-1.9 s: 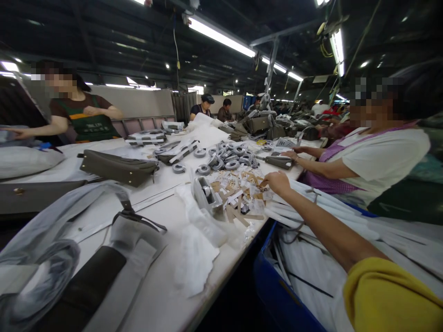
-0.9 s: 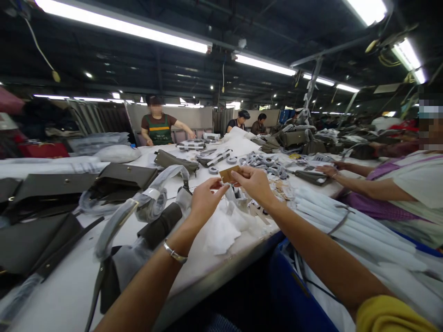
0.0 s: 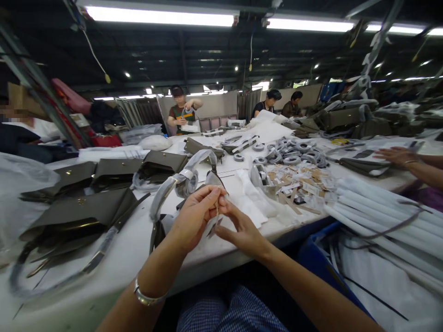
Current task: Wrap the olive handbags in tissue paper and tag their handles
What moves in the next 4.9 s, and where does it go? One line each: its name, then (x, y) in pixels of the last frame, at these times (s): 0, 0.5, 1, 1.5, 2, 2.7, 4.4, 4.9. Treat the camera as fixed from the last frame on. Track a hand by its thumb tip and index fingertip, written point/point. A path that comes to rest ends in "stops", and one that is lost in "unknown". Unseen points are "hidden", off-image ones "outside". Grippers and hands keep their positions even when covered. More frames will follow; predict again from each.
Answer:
brown and white hang tag with string: (215, 218) (192, 211) (174, 206) (154, 219) (143, 216) (163, 260) hidden hidden
olive handbag wrapped in tissue: (181, 219) (181, 219) (181, 219) (181, 219) (181, 219) (196, 218) hidden hidden
olive handbag with gold clasp: (204, 149) (204, 149) (204, 149) (204, 149) (204, 149) (204, 149) (202, 152) (230, 114)
left hand: (221, 189)/(226, 194) (147, 193)/(150, 189) (160, 195)/(168, 189) (138, 212)/(134, 192) (135, 210)/(130, 186) (157, 293)/(170, 274) unknown
right hand: (218, 226)/(216, 201) (195, 207)/(191, 210) (174, 202)/(171, 200) (166, 225)/(157, 216) (154, 209)/(144, 212) (166, 218)/(154, 204) (203, 155)/(207, 150) (235, 114)/(239, 115)

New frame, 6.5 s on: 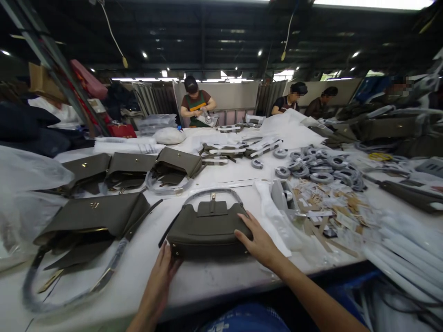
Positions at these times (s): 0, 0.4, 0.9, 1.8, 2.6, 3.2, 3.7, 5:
olive handbag with gold clasp: (93, 224) (93, 224) (93, 224) (93, 224) (93, 224) (120, 197) hidden (122, 191)
left hand: (168, 241)/(167, 234) (206, 207)/(191, 175) (197, 258)/(196, 231) (201, 261)/(211, 243) (76, 237)/(75, 234) (102, 180)/(98, 184) unknown
right hand: (236, 229)/(239, 213) (206, 269)/(203, 251) (234, 260)/(227, 235) (208, 241)/(203, 233) (175, 218)/(174, 219) (176, 219)/(174, 220) (177, 219)/(173, 221) (197, 194)/(200, 176)

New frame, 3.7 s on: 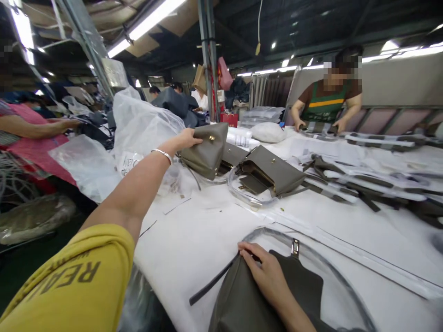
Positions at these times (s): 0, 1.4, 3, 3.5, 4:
white tissue paper sheet: hidden (271, 242) (263, 209) (268, 214) (272, 219)
right hand: (243, 250)/(237, 247) (289, 246)/(310, 224) (294, 236)/(288, 231) unknown

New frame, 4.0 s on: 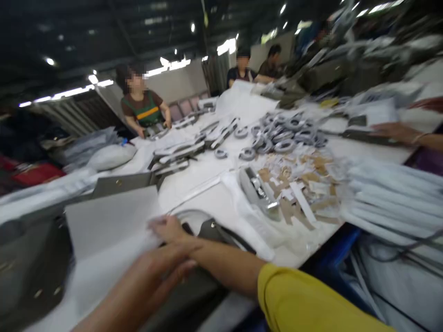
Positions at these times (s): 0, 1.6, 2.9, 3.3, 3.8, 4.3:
olive handbag with gold clasp: (197, 281) (197, 281) (186, 278) stops
white tissue paper sheet: (111, 240) (140, 209) (169, 296) (178, 292) (178, 288) (179, 275)
left hand: (196, 263)/(207, 246) outside/(186, 314) outside/(182, 317) outside/(181, 315) outside (177, 315)/(175, 281)
right hand: (148, 219)/(150, 222) (161, 239)/(150, 224) (180, 301)/(162, 292) (189, 313)/(170, 299) (187, 310)/(170, 297) (187, 302)/(171, 279)

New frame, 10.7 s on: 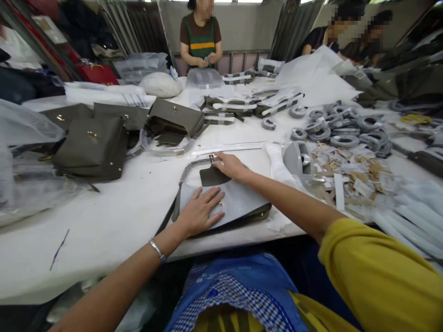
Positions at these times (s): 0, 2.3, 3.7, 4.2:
white tissue paper sheet: (221, 200) (213, 206) hidden (219, 206)
left hand: (222, 215)/(224, 195) (215, 228)/(229, 219) unknown

